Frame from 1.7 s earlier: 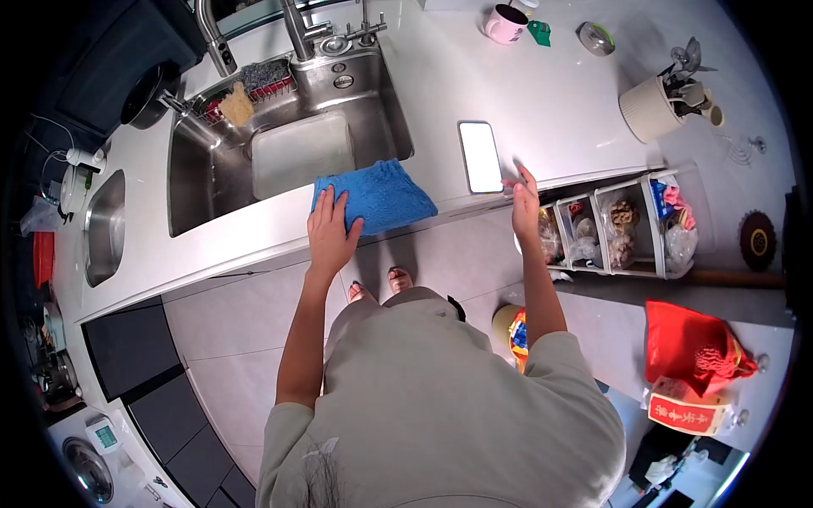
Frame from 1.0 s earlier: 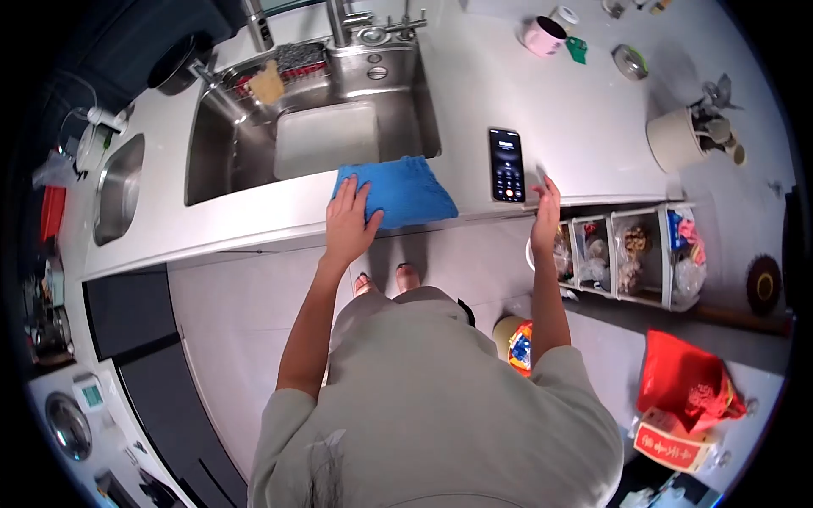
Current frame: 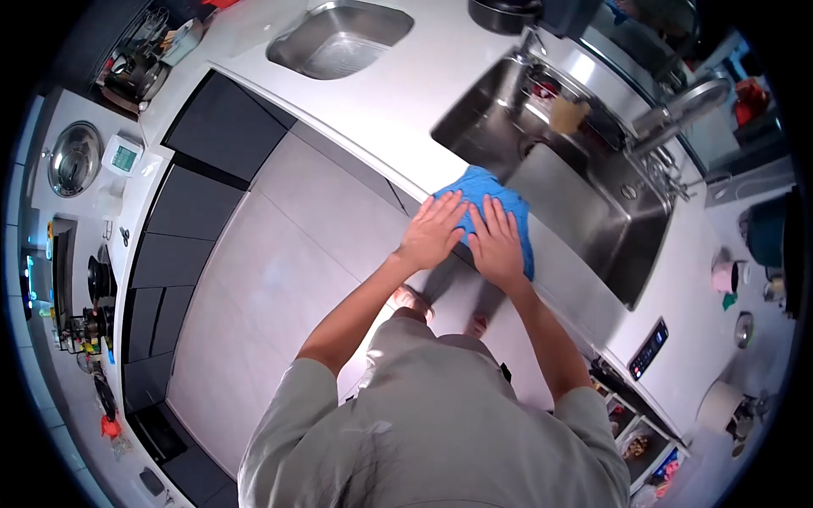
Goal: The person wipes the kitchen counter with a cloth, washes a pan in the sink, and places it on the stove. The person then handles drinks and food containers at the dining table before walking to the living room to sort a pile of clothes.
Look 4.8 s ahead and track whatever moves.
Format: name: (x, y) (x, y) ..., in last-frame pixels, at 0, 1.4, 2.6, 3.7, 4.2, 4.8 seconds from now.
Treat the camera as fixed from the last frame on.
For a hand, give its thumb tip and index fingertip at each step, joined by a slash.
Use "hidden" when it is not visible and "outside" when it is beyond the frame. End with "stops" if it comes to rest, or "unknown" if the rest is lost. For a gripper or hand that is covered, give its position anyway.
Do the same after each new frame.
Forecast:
large blue cloth: (488, 216) outside (214, 153) hidden hidden hidden
left hand: (462, 232)/(465, 203) (357, 66)/(360, 55) (160, 244)/(161, 238) (107, 354)/(109, 353) (94, 352)/(96, 351) (94, 350)/(95, 348)
right hand: (474, 236)/(477, 207) outside (386, 115)/(404, 110) (64, 308)/(56, 307) unknown

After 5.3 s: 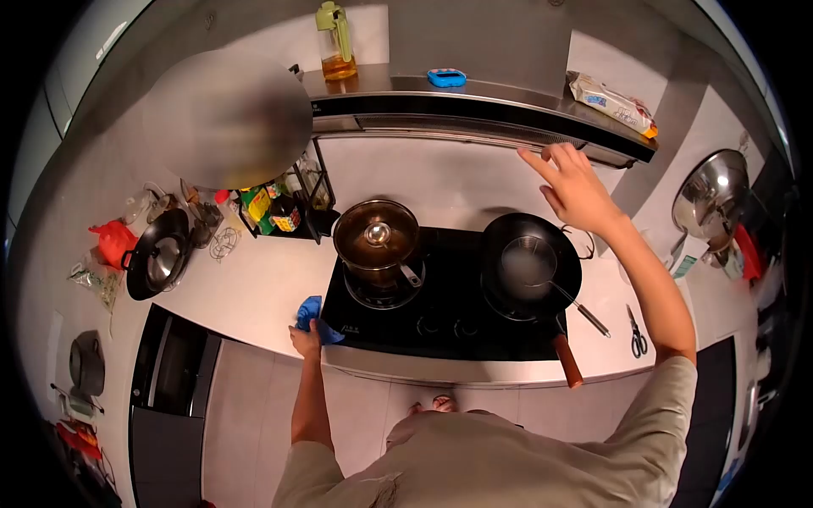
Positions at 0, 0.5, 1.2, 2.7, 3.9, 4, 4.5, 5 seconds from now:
small blue cloth: (315, 320) (316, 328) (522, 405) (611, 336) stops
black wok with wooden handle: (530, 264) (530, 264) (530, 264) (532, 267) (695, 372) (707, 388) hidden hidden
wire mesh skimmer: (540, 272) (540, 272) (540, 272) (547, 278) (722, 395) (731, 413) hidden hidden
left hand: (312, 322)/(290, 326) (297, 327)/(302, 329) (545, 417)/(561, 378) (577, 344)/(575, 351) (693, 461)/(694, 459) (702, 467)/(702, 465) unknown
right hand: (551, 185)/(523, 152) (505, 228)/(480, 208) (560, 408)/(560, 384) (592, 325)/(595, 319) (711, 457)/(712, 453) (715, 470)/(714, 467) unknown

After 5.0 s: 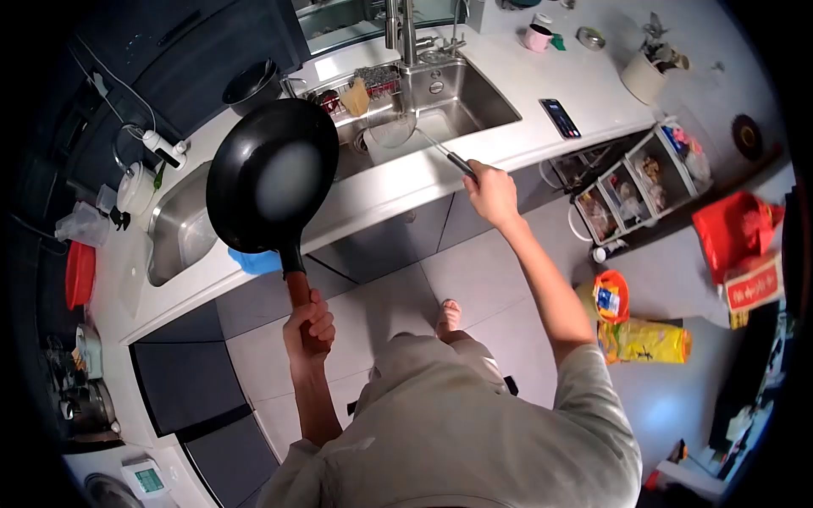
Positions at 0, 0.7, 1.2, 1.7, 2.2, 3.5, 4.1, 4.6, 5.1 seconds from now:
black wok with wooden handle: (272, 175) (286, 129) (314, 113) (318, 107) (323, 99) (339, 110) (350, 101) (380, 78) (398, 87)
wire mesh skimmer: (404, 127) (383, 112) (392, 118) (417, 113) (430, 97) (447, 100) stops
yellow loofah sponge: (356, 97) (356, 97) (356, 97) (356, 97) (356, 97) (356, 97) (347, 72) (405, 127) (351, 116)
left hand: (312, 305)/(313, 297) (354, 199)/(349, 202) (400, 156)/(396, 160) (411, 150)/(407, 154) (418, 150)/(414, 155) (419, 162)/(415, 168) (429, 156)/(425, 162) (447, 143)/(443, 148) (463, 158)/(456, 161)
right hand: (470, 181)/(470, 167) (434, 93)/(427, 94) (421, 91)/(421, 93) (442, 81)/(444, 82) (487, 76)/(471, 73) (382, 83)/(368, 78) (357, 70)/(354, 63) (416, 119)/(408, 117) (356, 113)/(352, 107)

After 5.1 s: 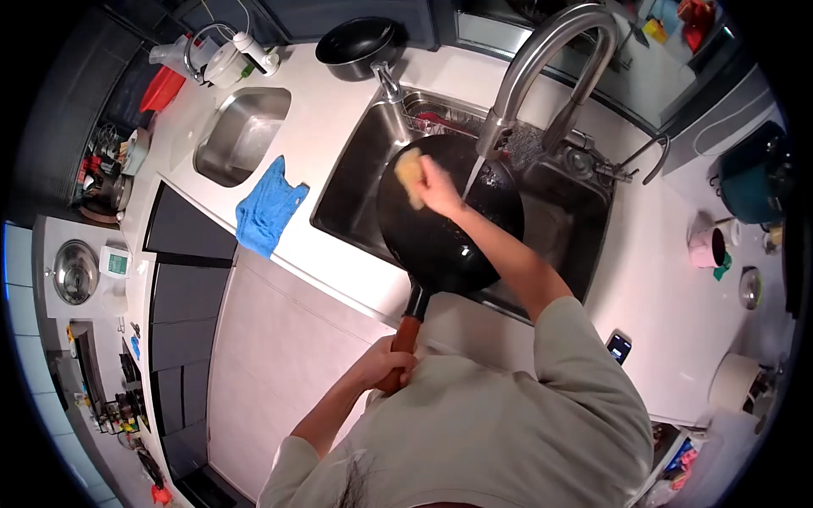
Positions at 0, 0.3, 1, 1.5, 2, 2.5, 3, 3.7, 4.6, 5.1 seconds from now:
black wok with wooden handle: (450, 213) (441, 217) (443, 217) (447, 217) (453, 216) (454, 216) (453, 217) (448, 218) (456, 217) (397, 183)
yellow loofah sponge: (410, 175) (453, 277) (384, 244) (461, 277) (406, 176) (470, 203) (489, 237) (444, 283) (494, 255) (474, 114)
left hand: (413, 363)/(410, 354) (408, 366)/(403, 358) (406, 362)/(400, 356) (405, 360)/(399, 354) (406, 361)/(402, 354) (405, 359)/(400, 351) (398, 359)/(398, 348) (404, 359)/(400, 353) (405, 355)/(401, 348) (374, 345)/(368, 340)
right hand: (414, 179)/(418, 166) (463, 274)/(449, 275) (394, 246)/(387, 237) (474, 272)/(463, 271) (416, 181)/(413, 172) (481, 201)/(478, 193) (495, 223)/(493, 221) (456, 278)/(437, 283) (499, 250)/(496, 249) (483, 122)/(484, 117)

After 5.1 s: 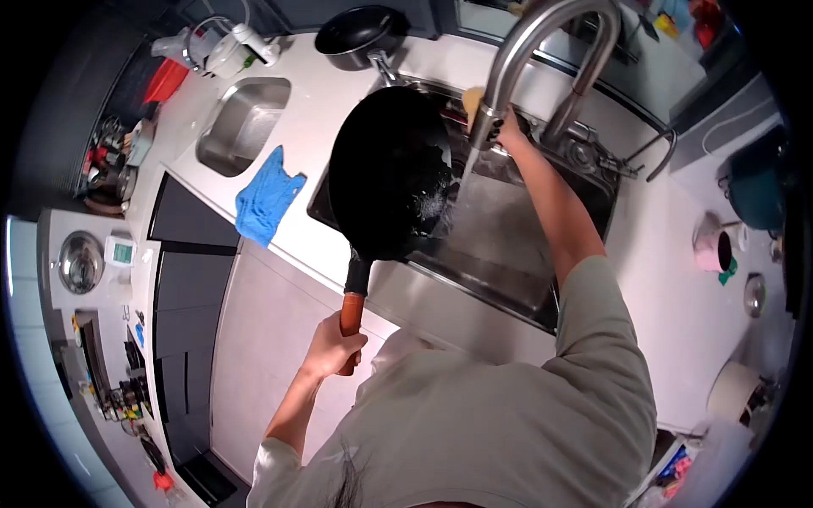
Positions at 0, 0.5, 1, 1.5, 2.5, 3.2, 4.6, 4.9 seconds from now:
black wok with wooden handle: (390, 174) (359, 163) (316, 206) (194, 311) (142, 389) (122, 365) stops
yellow loofah sponge: (474, 104) (463, 117) (463, 117) hidden hidden hidden hidden hidden
left hand: (363, 337)/(358, 332) (352, 345)/(345, 336) (325, 381)/(327, 365) (230, 423)/(232, 414) (153, 406)/(155, 404) (127, 384)/(128, 382) (144, 444)/(145, 441) (150, 457)/(150, 455)
right hand: (483, 112)/(485, 107) (541, 141)/(568, 122) (579, 153)/(593, 149) (254, 237)/(246, 218) (136, 350)/(133, 346) (123, 343)/(122, 340) (137, 439)/(136, 438) (145, 449)/(144, 449)

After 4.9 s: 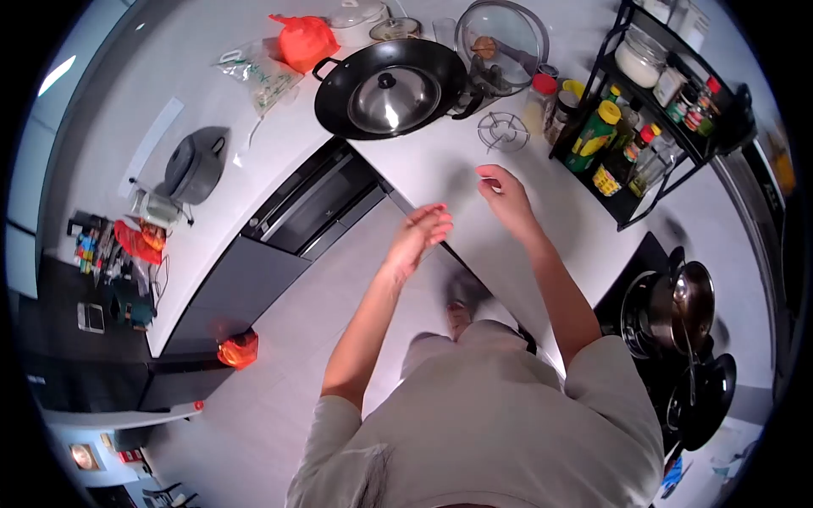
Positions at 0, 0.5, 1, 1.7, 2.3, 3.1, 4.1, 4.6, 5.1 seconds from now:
steel lid with black knob: (394, 99) (390, 92) (339, 27) (330, 40) (394, 91) (448, 94) hidden hidden hidden
small glass lid with wooden knob: hidden hidden (383, 87) (412, 58) (640, 221) (693, 308) (705, 367) hidden hidden
left hand: (437, 214)/(444, 208) (393, 82)/(378, 72) (324, 17)/(318, 15) (323, 30)/(318, 29) (394, 80)/(390, 69) (523, 145)/(520, 128) (587, 467)/(589, 472) outside outside
right hand: (480, 186)/(478, 173) (463, 119)/(464, 112) (405, 83)/(408, 79) (405, 58)/(416, 53) (649, 208)/(660, 226) (701, 300)/(704, 308) (578, 507)/(579, 507) outside outside

